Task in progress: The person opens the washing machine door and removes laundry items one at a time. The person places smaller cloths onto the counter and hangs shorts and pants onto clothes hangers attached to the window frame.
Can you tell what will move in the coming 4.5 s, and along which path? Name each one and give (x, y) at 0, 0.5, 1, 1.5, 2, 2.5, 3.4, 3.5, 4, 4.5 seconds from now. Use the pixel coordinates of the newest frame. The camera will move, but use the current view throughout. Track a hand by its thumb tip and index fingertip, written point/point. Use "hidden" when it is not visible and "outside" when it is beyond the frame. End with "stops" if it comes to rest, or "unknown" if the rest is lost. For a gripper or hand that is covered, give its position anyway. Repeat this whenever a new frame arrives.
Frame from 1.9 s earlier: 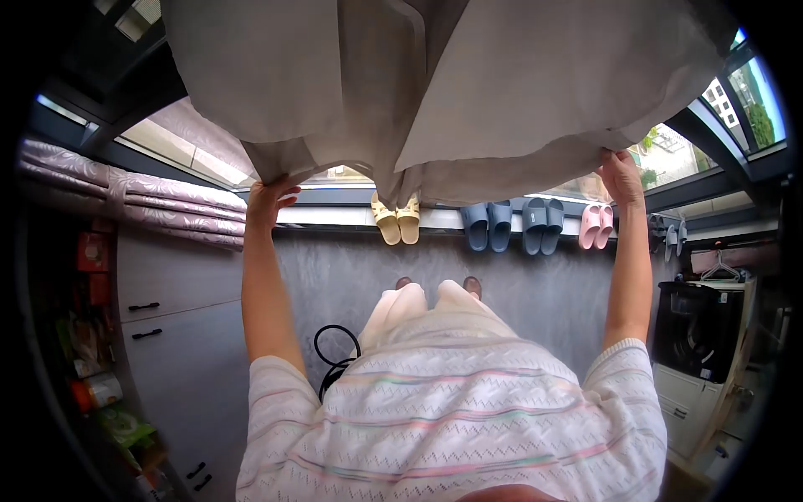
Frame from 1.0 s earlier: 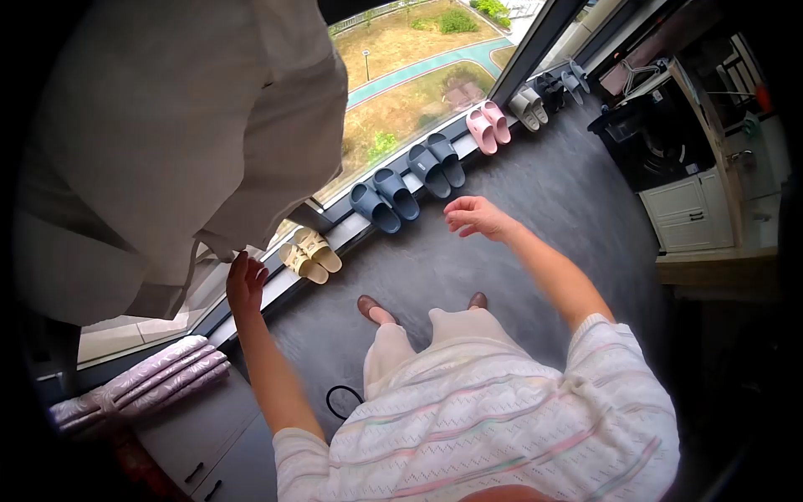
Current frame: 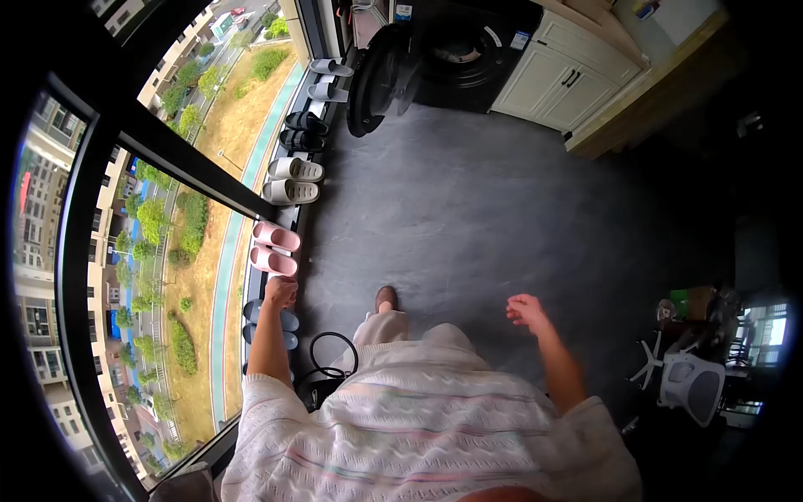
black pants: hidden hidden hidden hidden (476, 36) (464, 50) (485, 38) (493, 39) (551, 57) (639, 104)
left hand: (295, 286)/(297, 288) (418, 165)/(418, 167) (451, 156)/(451, 159) (466, 153)/(465, 152) (464, 147)/(463, 144) (463, 153)/(463, 152) (498, 49)/(494, 48) (517, 41)/(516, 34) (586, 60)/(598, 57) (630, 106)/(619, 99)
right hand: (510, 303)/(508, 302) (559, 203)/(558, 206) (491, 83)/(490, 84) (468, 50)/(468, 44) (476, 45)/(478, 45) (479, 67)/(481, 66) (525, 76)/(522, 76) (533, 83)/(527, 88) (559, 61)/(553, 66) (657, 83)/(651, 80)

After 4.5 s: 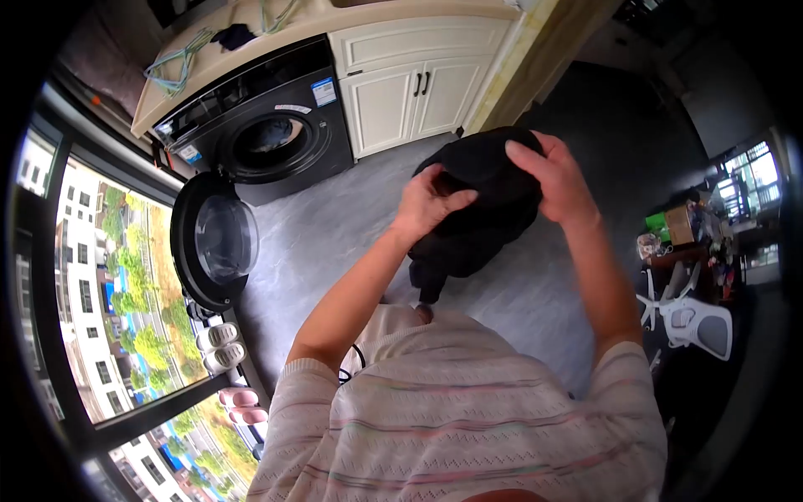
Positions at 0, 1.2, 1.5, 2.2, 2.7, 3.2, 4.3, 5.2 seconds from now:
black pants: (479, 207) (557, 269) (528, 221) (515, 215) (495, 203) (363, 124) (489, 152) (519, 213)
left hand: (469, 199)/(452, 178) (635, 359)/(633, 342) (516, 174)/(511, 160) (527, 182)/(504, 165) (488, 127)/(468, 117) (360, 44)/(359, 44) (417, 138)/(432, 146) (506, 184)/(519, 149)
right hand: (508, 151)/(491, 149) (511, 212)/(511, 198) (514, 190)/(517, 175) (487, 168)/(493, 150) (487, 167)/(495, 146) (610, 231)/(622, 215) (559, 105)/(553, 101) (479, 188)/(475, 183)

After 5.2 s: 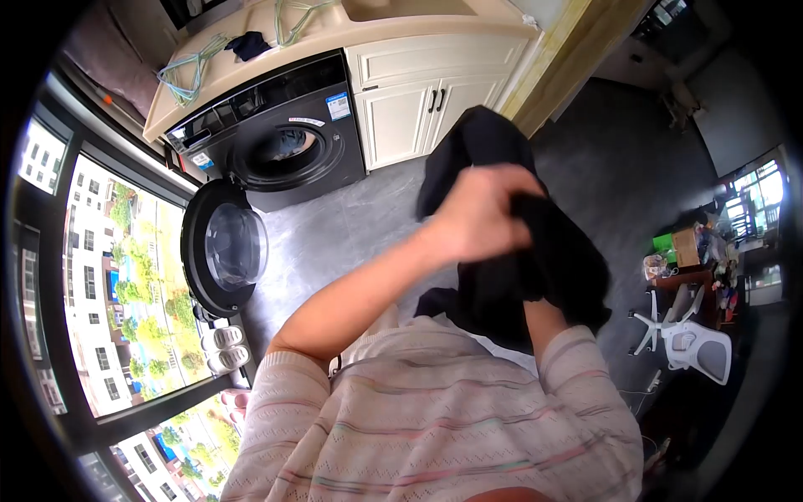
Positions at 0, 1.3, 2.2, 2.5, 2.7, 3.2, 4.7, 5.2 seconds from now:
black pants: (527, 257) (508, 228) (510, 260) (468, 198) (478, 199) (467, 150) (510, 200) (545, 217)
left hand: (516, 237)/(532, 202) (499, 210)/(503, 191) (307, 69)/(316, 75) (469, 68)/(473, 77) (529, 83)/(534, 88) (403, 133)/(372, 129) (360, 176)/(346, 183) (481, 158)/(485, 129)
right hand: (490, 225)/(486, 218) (496, 219)/(491, 212) (671, 337)/(671, 337) (633, 255)/(632, 248) (508, 216)/(502, 201) (585, 140)/(581, 139) (604, 132)/(585, 117) (612, 190)/(592, 172)

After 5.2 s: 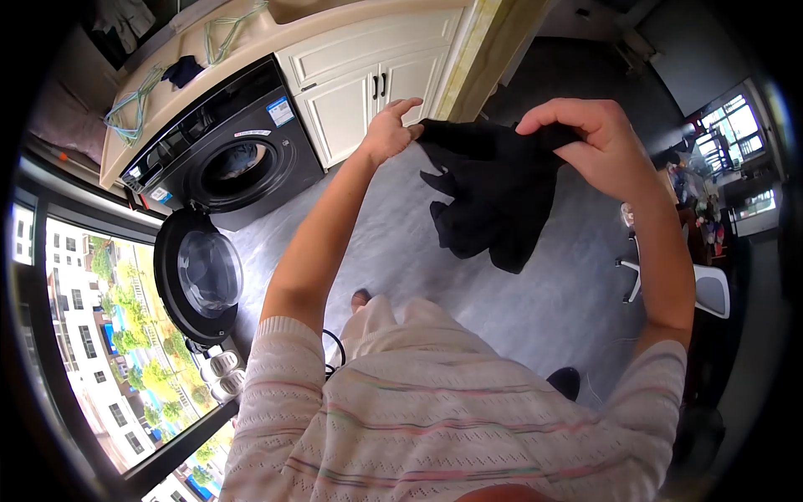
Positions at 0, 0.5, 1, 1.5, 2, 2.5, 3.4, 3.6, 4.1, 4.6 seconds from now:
black pants: (496, 182) (476, 184) (448, 169) (378, 200) (250, 283) (124, 232) (113, 281) (104, 313) (130, 373) (122, 400)
light blue clothes hanger: (132, 107) (132, 107) (132, 107) (132, 107) (132, 107) (132, 107) (103, 106) (98, 116) (120, 224) (154, 371)
left hand: (422, 134)/(421, 104) (373, 130)/(381, 125) (308, 162)/(311, 153) (239, 218)/(248, 199) (179, 326)/(185, 302) (125, 261)/(137, 241) (95, 307)/(106, 301) (88, 323)/(97, 316) (116, 375)/(126, 368) (123, 427)/(130, 425)
right hand: (559, 140)/(531, 125) (609, 147)/(607, 144) (540, 191)/(532, 179) (551, 120)/(542, 106) (360, 138)/(356, 142) (157, 116)/(168, 118) (106, 94)/(112, 93) (101, 127)/(102, 129) (76, 185)/(81, 190) (122, 348)/(134, 340)

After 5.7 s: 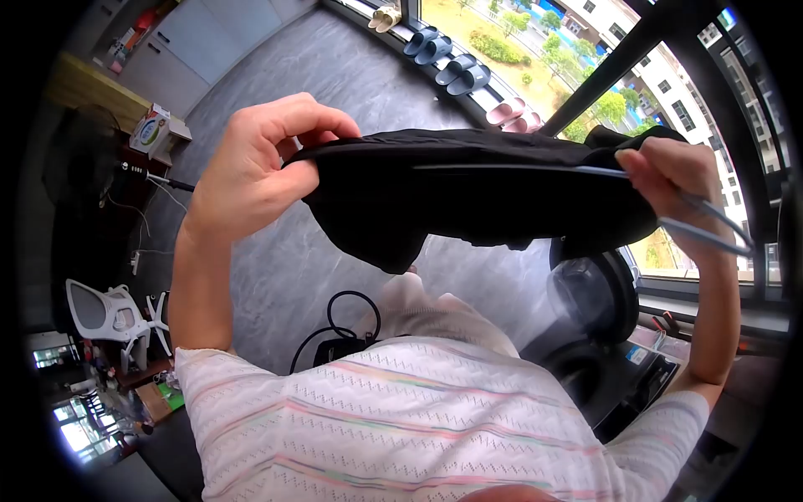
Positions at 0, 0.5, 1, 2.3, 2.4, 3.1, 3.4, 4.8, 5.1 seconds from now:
black pants: (470, 191) (514, 145) (556, 56) outside outside (698, 35) (701, 23) (680, 26) (682, 17)
light blue clothes hanger: (602, 182) (572, 95) (597, 34) outside outside hidden hidden hidden hidden
left hand: (310, 168)/(353, 146) (432, 96)/(438, 70) outside unknown
right hand: (625, 151)/(668, 185) (567, 49)/(574, 91) (655, 79)/(652, 73) unknown

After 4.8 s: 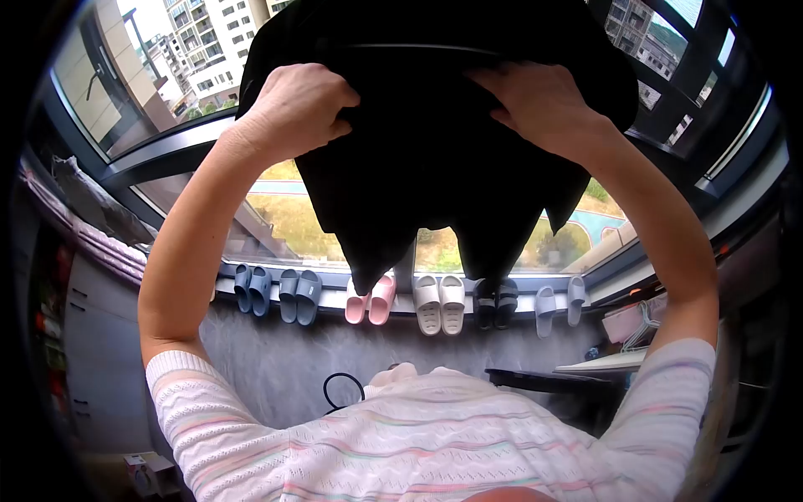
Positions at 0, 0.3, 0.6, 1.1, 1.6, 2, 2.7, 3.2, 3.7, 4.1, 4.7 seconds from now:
black pants: (433, 138) (425, 126) (427, 168) (421, 190) (440, 133) (445, 124) (433, 111) (435, 98) (432, 98) (435, 99) (443, 98)
left hand: (337, 125)/(339, 103) (298, 71)/(307, 50) (334, 5)/outside (322, 24)/(317, 9) (327, 20)/(331, 3) (317, 10)/outside outside outside outside outside (278, 2)/(291, 8)
right hand: (496, 102)/(477, 76) (546, 68)/(542, 51) (544, 30)/(556, 33) (612, 92)/(612, 88) (603, 155)/(597, 146) (519, 150)/(517, 105) (603, 18)/(615, 23) (602, 20)/(603, 20) (602, 12)/(598, 11) (607, 13)/(604, 6) (631, 33)/(624, 22)

